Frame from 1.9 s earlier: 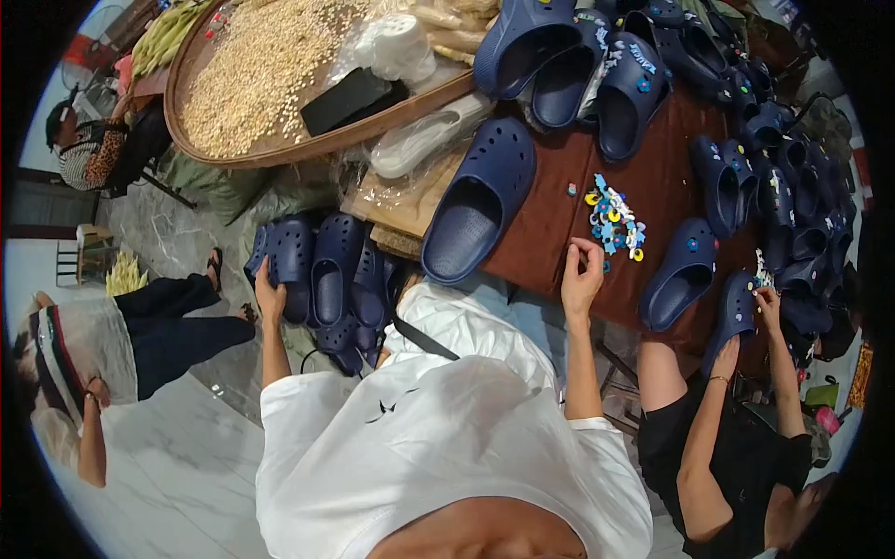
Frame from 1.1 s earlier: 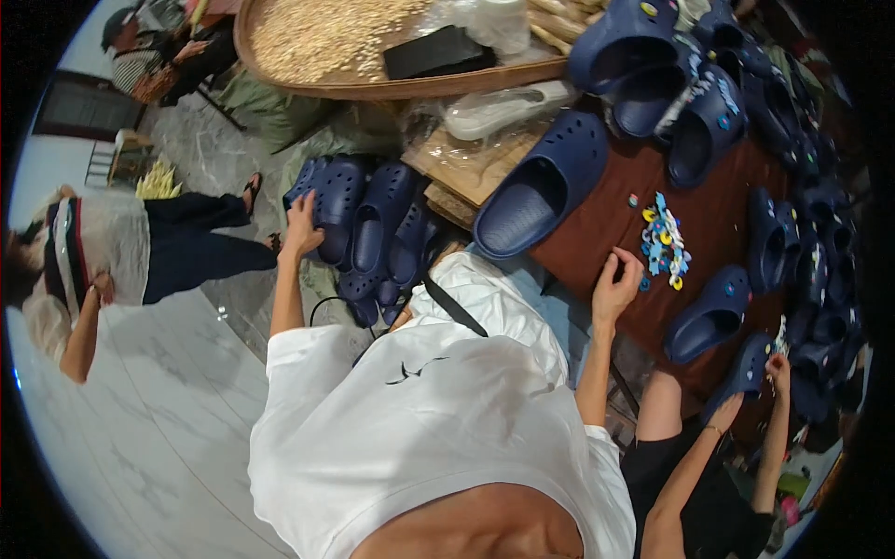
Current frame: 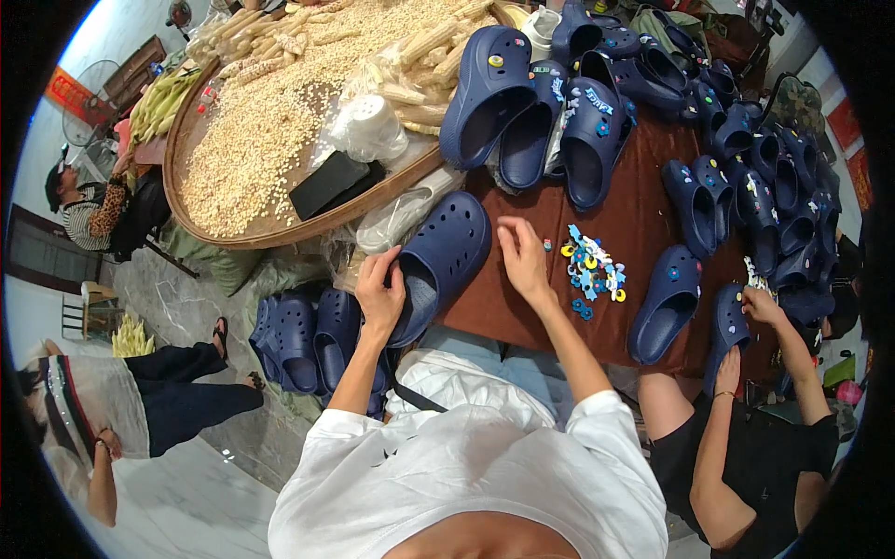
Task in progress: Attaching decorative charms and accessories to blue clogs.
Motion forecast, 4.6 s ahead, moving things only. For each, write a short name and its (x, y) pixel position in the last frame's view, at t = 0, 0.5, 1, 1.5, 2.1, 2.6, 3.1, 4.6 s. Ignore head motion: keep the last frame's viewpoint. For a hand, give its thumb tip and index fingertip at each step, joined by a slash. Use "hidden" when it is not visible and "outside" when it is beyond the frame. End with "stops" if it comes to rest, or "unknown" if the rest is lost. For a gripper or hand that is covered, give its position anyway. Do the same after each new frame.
navy clog with round yellow charm: (487, 95) (493, 97) (505, 117) (537, 277) (524, 292) (524, 293) (524, 292) (531, 295)
left hand: (395, 266)/(397, 249) (402, 269)/(403, 246) (395, 272)/(397, 249) (394, 277)/(394, 252) (500, 292)/(497, 265) (514, 262)/(502, 247) (516, 262)/(505, 252) (511, 262)/(503, 261)
right hand: (502, 230)/(504, 222) (475, 150)/(488, 152) (499, 183)/(498, 176) (539, 352)/(542, 341) (563, 307)/(563, 308) (564, 262)/(565, 269) (568, 255)/(579, 253) (564, 220)/(573, 228)

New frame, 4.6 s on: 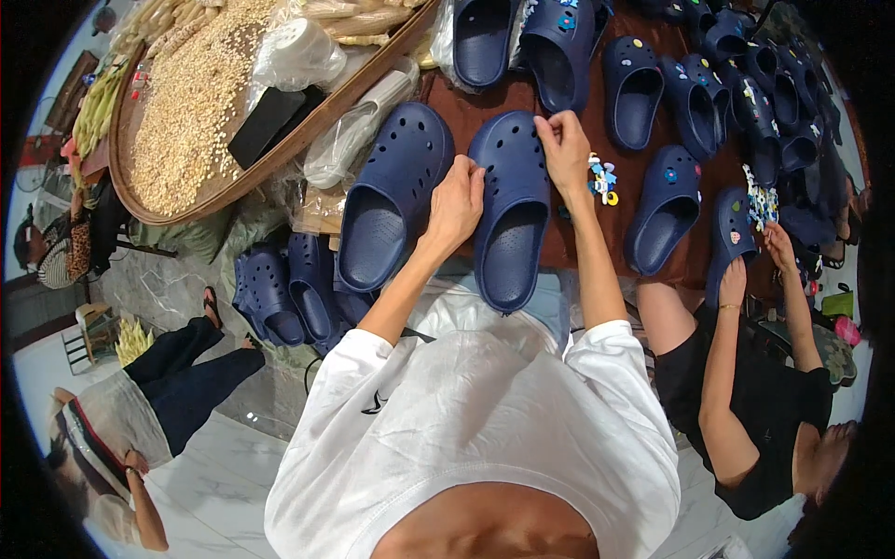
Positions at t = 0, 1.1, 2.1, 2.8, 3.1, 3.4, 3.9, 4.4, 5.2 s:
navy clog with round yellow charm: (509, 207) (506, 209) (262, 308) (305, 269) (302, 264) (308, 260) (307, 264) (314, 279) (314, 279)
left hand: (481, 171)/(472, 170) (506, 210)/(500, 175) (252, 319)/(232, 297) (334, 279)/(323, 249) (336, 291)/(323, 257) (332, 286)/(322, 252) (333, 289)/(319, 255) (328, 298)/(311, 274) (415, 208)/(394, 193)
right hand: (538, 119)/(551, 127) (574, 167)/(580, 153) (566, 174)/(568, 162) (565, 180)/(567, 166) (561, 186)/(564, 173) (555, 191)/(558, 179) (538, 196)/(539, 185) (534, 198)/(534, 188) (561, 83)/(595, 66)

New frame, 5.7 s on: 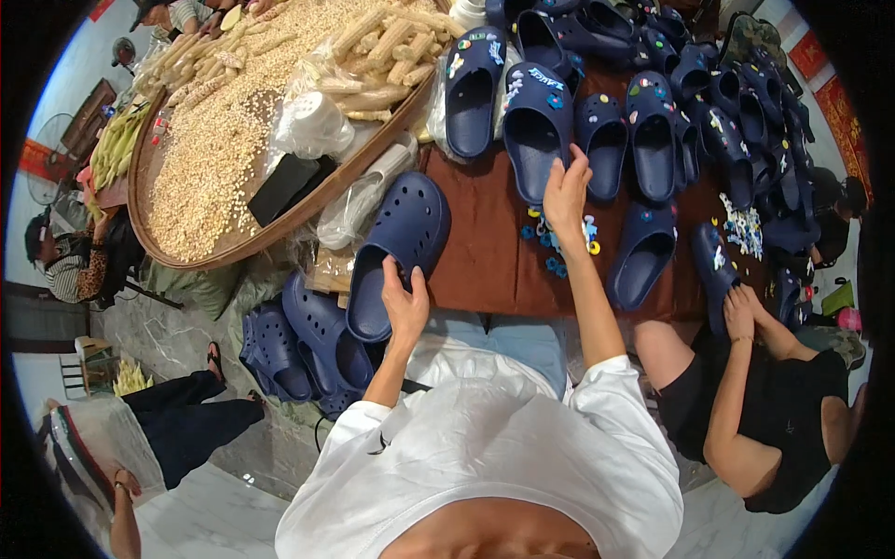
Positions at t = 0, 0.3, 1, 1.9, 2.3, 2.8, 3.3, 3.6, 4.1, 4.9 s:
navy clog with lettering and pale charms: (537, 129) (499, 260) (490, 282) stops
blue and white lettering charm: (545, 78) (507, 202) (505, 233) (500, 232) (499, 222) (521, 239) stops
left hand: (413, 271)/(396, 255) (417, 292)/(404, 270) (482, 255)/(460, 248) (467, 248)/(461, 253) (471, 245)/(466, 251) (476, 252)/(464, 258) (489, 291)/(465, 268) (474, 295)/(461, 257) stops
right hand: (553, 163)/(571, 148) (524, 298)/(538, 276) (508, 258)/(528, 262) (533, 233)/(541, 225) (502, 222)/(512, 215) (529, 234)/(537, 223) (490, 260)/(502, 253) (462, 262)/(494, 247) (486, 252)/(503, 251) (484, 245)/(497, 243)

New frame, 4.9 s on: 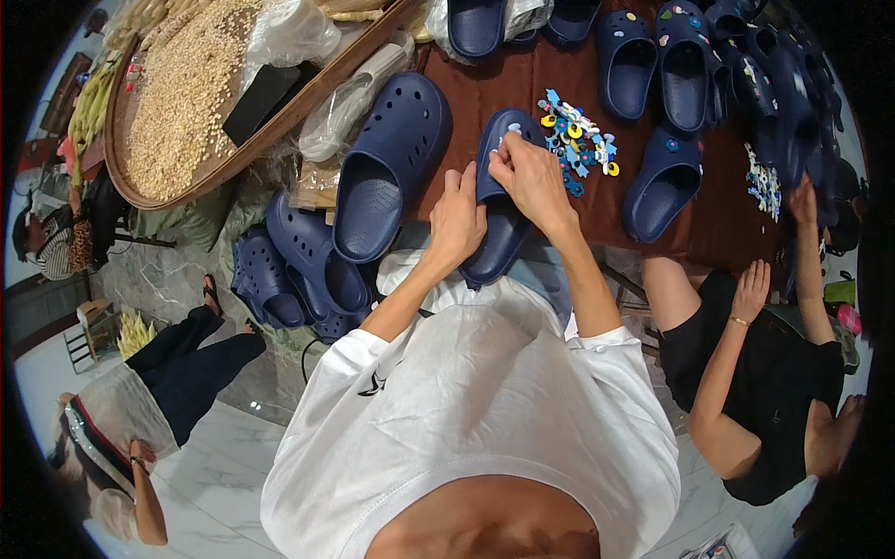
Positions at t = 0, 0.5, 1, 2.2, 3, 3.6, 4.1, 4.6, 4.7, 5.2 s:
navy clog with lettering and pale charms: (499, 196) (498, 195) (497, 196) (498, 191) (465, 168) (465, 167) (487, 189) (484, 199) (485, 198) (489, 194)
left hand: (476, 207)/(469, 164) (477, 196)/(473, 156) (473, 187)/(481, 146) (476, 188)/(499, 189) (476, 186)/(491, 178) (472, 174)/(494, 174) (451, 175)/(473, 177) (482, 179)/(486, 170) (482, 181)/(483, 171) (481, 175)/(492, 167)
right hand: (492, 155)/(506, 154) (516, 132)/(514, 118) (508, 131)/(517, 122) (489, 167)/(500, 158) (486, 181)/(514, 189) (521, 163)/(507, 183) (547, 146)/(561, 147) (483, 163)/(485, 152) (483, 160)/(483, 157) (535, 117)/(532, 116)

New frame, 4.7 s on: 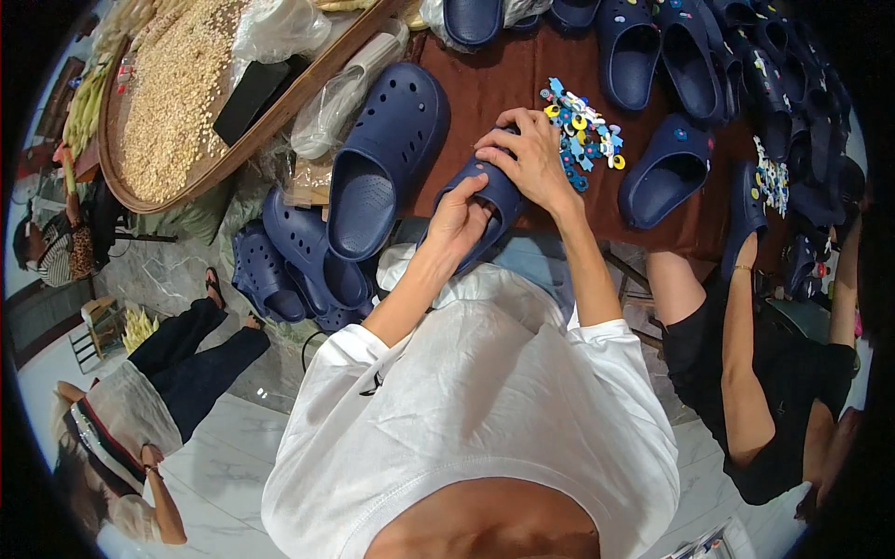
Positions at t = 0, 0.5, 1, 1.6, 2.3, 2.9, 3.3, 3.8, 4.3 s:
navy clog with lettering and pale charms: (487, 193) (491, 188) (491, 195) (488, 197) (493, 188) (416, 232) (239, 281) (273, 260) (270, 266)
left hand: (483, 175)/(485, 163) (482, 170)/(494, 160) (484, 176)/(506, 153) (483, 177)/(505, 156) (524, 185)/(515, 164) (380, 242)/(396, 208) (225, 291)/(227, 282) (260, 269)/(264, 261) (260, 293)/(262, 284)
right hand: (484, 154)/(485, 150) (539, 108)/(536, 106) (501, 158)/(500, 128) (495, 135)/(500, 130) (578, 102)/(572, 97) (568, 133)/(563, 129) (543, 152)/(536, 148) (537, 164)/(532, 165) (511, 80)/(507, 79)

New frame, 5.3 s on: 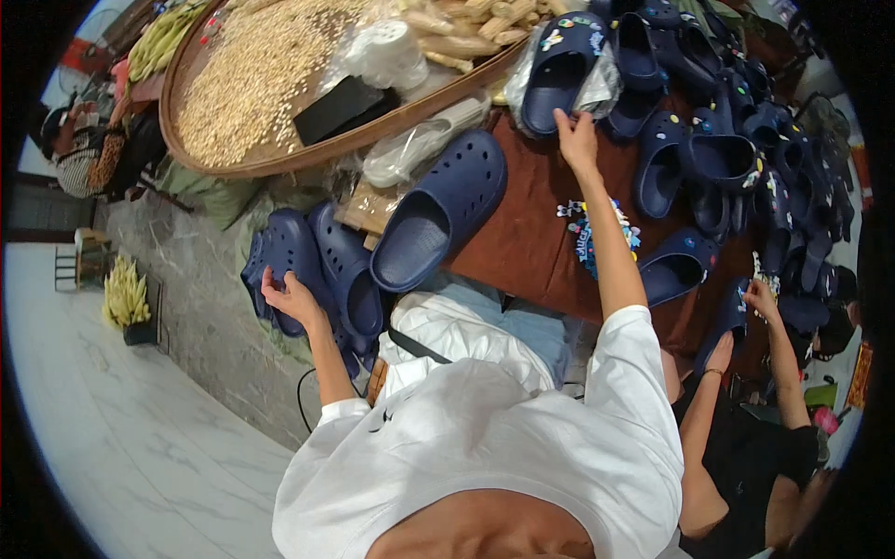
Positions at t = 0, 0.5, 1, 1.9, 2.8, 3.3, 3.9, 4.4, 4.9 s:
navy clog with green charms: (561, 74) (576, 124) (547, 256) (549, 251) (543, 254) stops
blue and white lettering charm: (596, 42) (610, 84) (564, 225) (565, 230) (567, 217) (580, 242) hidden hidden hidden
left hand: (286, 272)/(268, 270) (440, 264)/(446, 245) (502, 280)/(516, 265) (513, 268)/(530, 246) (523, 240)/(524, 217) (526, 236)/(524, 212) (533, 234)/(523, 212) (530, 233)/(525, 215) (521, 225)/(519, 215)
right hand: (554, 110)/(574, 112) (580, 174)/(590, 169) (531, 315)/(542, 302) (572, 217)/(586, 207) (567, 224)/(573, 231) (595, 221)/(598, 223) (560, 203)/(583, 203) (570, 201)/(581, 205) (572, 231)/(582, 218)

